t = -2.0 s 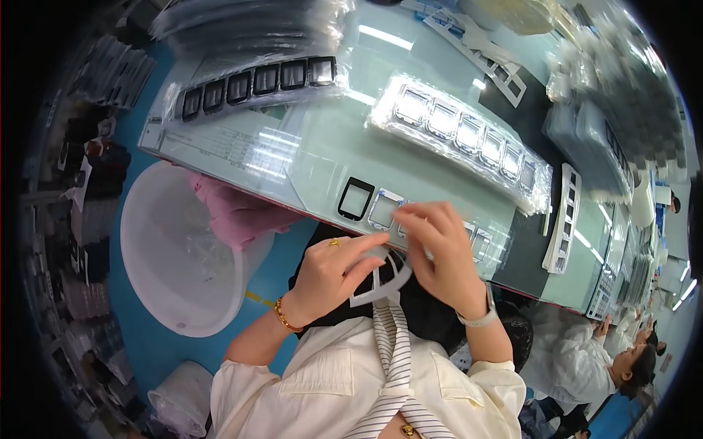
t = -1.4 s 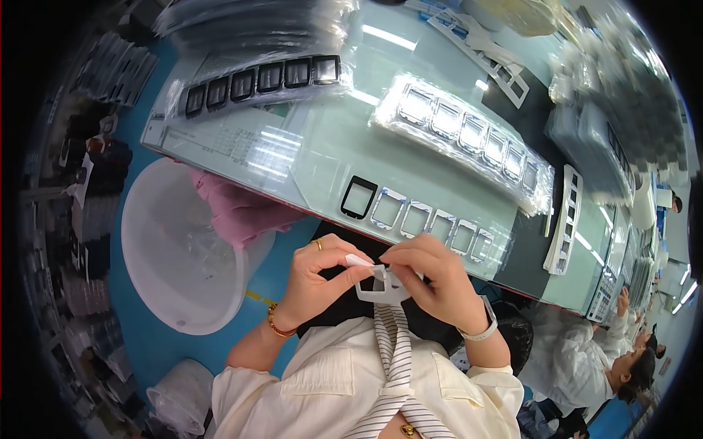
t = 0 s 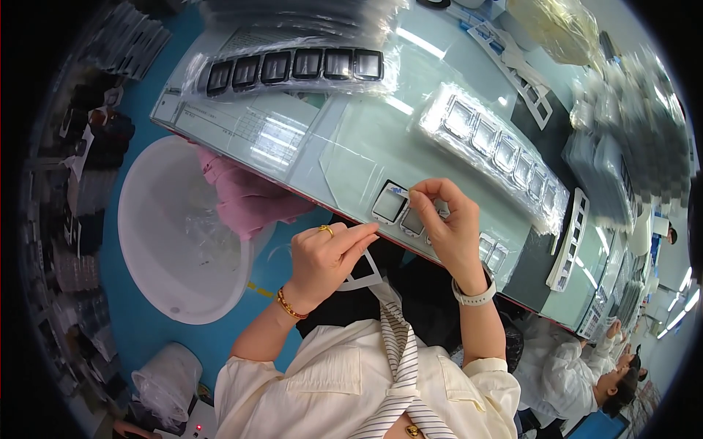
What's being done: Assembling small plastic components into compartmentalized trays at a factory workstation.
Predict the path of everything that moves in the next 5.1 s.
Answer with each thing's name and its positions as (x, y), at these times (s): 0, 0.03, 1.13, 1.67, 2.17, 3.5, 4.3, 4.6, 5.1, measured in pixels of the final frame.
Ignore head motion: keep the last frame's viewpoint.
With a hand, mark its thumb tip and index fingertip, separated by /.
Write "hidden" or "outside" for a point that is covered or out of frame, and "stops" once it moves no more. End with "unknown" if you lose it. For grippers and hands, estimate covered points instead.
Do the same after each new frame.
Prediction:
clear protective film (first): hidden hidden hidden hidden hidden hidden (457, 239) (476, 218) (459, 222)
left hand: (371, 237)/(373, 226) (371, 237)/(373, 226) (372, 236)/(380, 223) (379, 238)/(389, 227) (377, 238)/(387, 228) (181, 139)/(187, 141) (436, 252)/(437, 244) (358, 178)/(364, 167) (359, 197)/(366, 183)
right hand: (415, 195)/(416, 193) (415, 195)/(416, 193) (413, 198)/(416, 193) (415, 193)/(419, 189) (416, 201)/(411, 190) (488, 336)/(505, 318) (487, 230)/(493, 221) (588, 260)/(596, 258) (560, 260)/(563, 256)

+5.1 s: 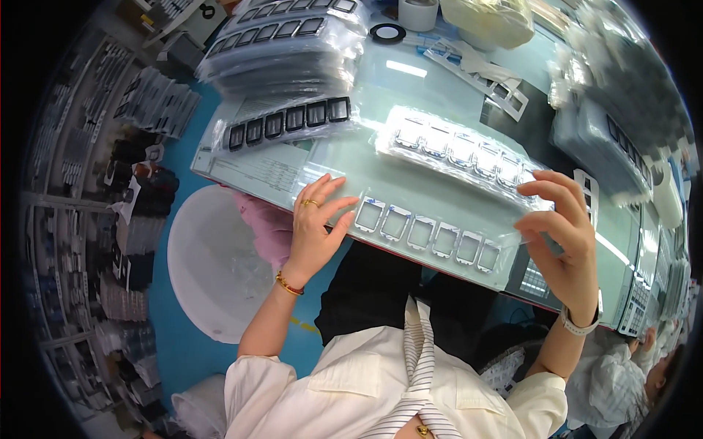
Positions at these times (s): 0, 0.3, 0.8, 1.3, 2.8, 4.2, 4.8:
clear sheet of six screen frames (first): (433, 236) (433, 236) (433, 236) (431, 236) (474, 155) stops
white adhesive gasket (first): (369, 215) (369, 215) (370, 214) (372, 213) (409, 131) stops
clear protective film (first): (423, 217) (428, 226) (428, 232) (430, 230) (473, 153) stops
left hand: (350, 214)/(354, 202) (369, 224)/(372, 212) (382, 234)/(379, 189) (367, 226)/(352, 175) (327, 132)/(323, 100) (328, 126)/(323, 97) (324, 134)/(322, 105)
right hand: (532, 233)/(526, 225) (515, 249)/(504, 238) (460, 268)/(482, 229) (495, 257)/(506, 261) (505, 242)/(504, 241) stops

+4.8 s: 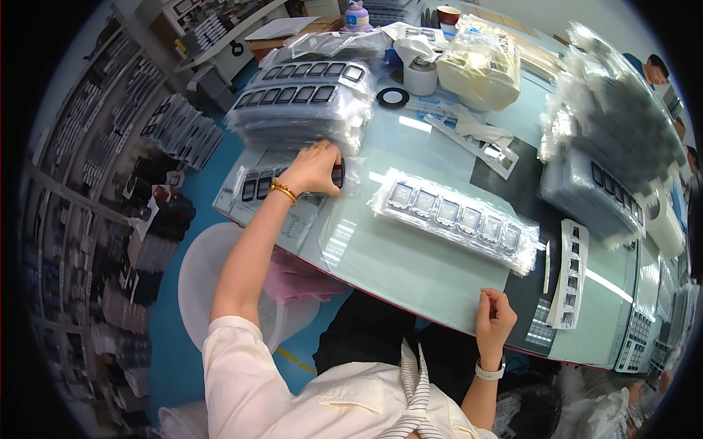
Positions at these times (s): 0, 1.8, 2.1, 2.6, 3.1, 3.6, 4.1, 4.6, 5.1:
clear sheet of six screen frames (second): (289, 181) (424, 284) stops
clear protective film (second): hidden (417, 281) (417, 281) (417, 279) (374, 255) (266, 211) (227, 192) (210, 187) (232, 183)
left hand: (333, 191)/(333, 165) (470, 328)/(474, 324) (468, 326)/(472, 324) (460, 297)/(462, 297) (324, 232)/(333, 232) (233, 215)/(243, 201) (206, 218)/(216, 205) (187, 209)/(195, 190) (204, 208)/(217, 191)
right hand: (485, 294)/(484, 293) (479, 330)/(484, 329) (478, 330)/(484, 329) (484, 332)/(493, 325) (498, 308)/(505, 315) (499, 310)/(505, 316) (552, 303)/(559, 299) (568, 299)/(571, 302) (565, 289)/(571, 290)

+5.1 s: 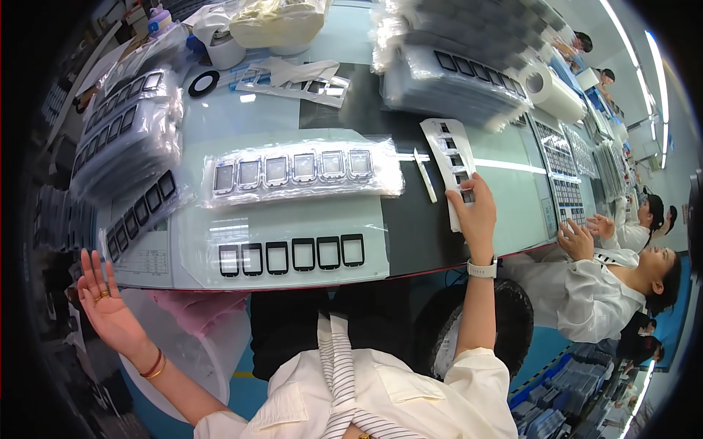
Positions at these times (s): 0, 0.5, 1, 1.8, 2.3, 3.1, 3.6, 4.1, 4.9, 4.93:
white die-cut backing strip (second): (457, 171) (513, 137) (294, 320) (304, 324) (315, 328) (320, 311) (322, 312) (323, 310) stops
white adhesive gasket (second): hidden hidden hidden (342, 298) (368, 331) (355, 253) stops
left hand: (82, 294)/(82, 272) (86, 296)/(86, 274) (312, 293)/(318, 260) (314, 294)/(322, 287) (315, 292)/(310, 293) (343, 287)/(350, 272) stops
right hand: (459, 189)/(467, 187) (516, 183)/(516, 177) (332, 333)/(318, 325) (358, 284)/(357, 276) (385, 318)/(383, 321) (368, 239)/(367, 237) stops

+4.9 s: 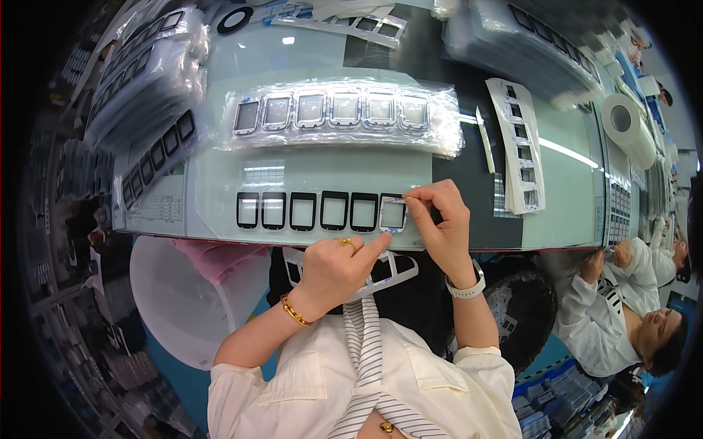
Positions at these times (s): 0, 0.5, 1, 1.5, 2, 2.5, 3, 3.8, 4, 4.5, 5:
white die-cut backing strip (second): (351, 274) (353, 274) (359, 275) (352, 277) (352, 270) (351, 269) (352, 293) (334, 288) (331, 278) stops
white adhesive gasket (third): hidden hidden hidden hidden hidden hidden (379, 275) (377, 230) (370, 214) stops
left hand: (371, 251)/(387, 237) (374, 250)/(387, 236) (384, 252)/(399, 236) (373, 248)/(380, 233) (381, 228)/(382, 204) (381, 227)/(379, 196) (365, 260)/(362, 242) (346, 251)/(334, 253) (356, 251)/(350, 244) (356, 251)/(353, 241) (354, 250)/(353, 234)

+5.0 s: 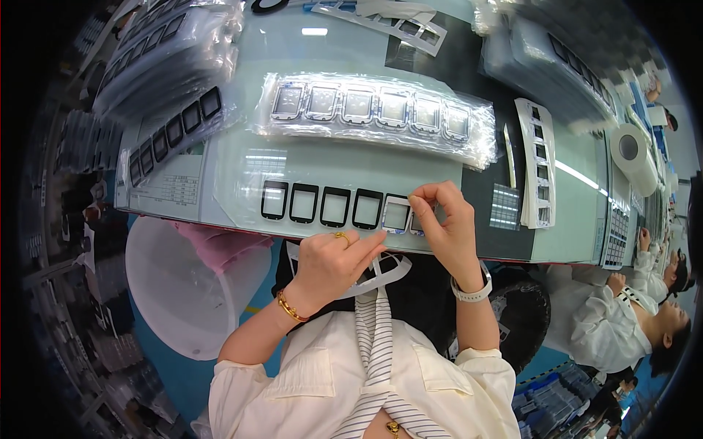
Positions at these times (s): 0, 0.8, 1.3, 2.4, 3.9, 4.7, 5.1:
white die-cut backing strip (second): (351, 273) (354, 273) (358, 273) (359, 289) (349, 276) stops
white adhesive gasket (fourth): hidden hidden hidden (375, 274) (372, 211) stops
left hand: (380, 250)/(381, 234) (388, 250)/(392, 238) (391, 248)/(397, 238) (361, 258)/(356, 254) (355, 246)/(357, 232) (370, 248)/(374, 234) (370, 246)/(374, 233)
right hand: (414, 200)/(417, 199) (414, 202)/(417, 199) (416, 197)/(417, 193) (392, 272)/(393, 268) (390, 197)/(393, 194) unknown

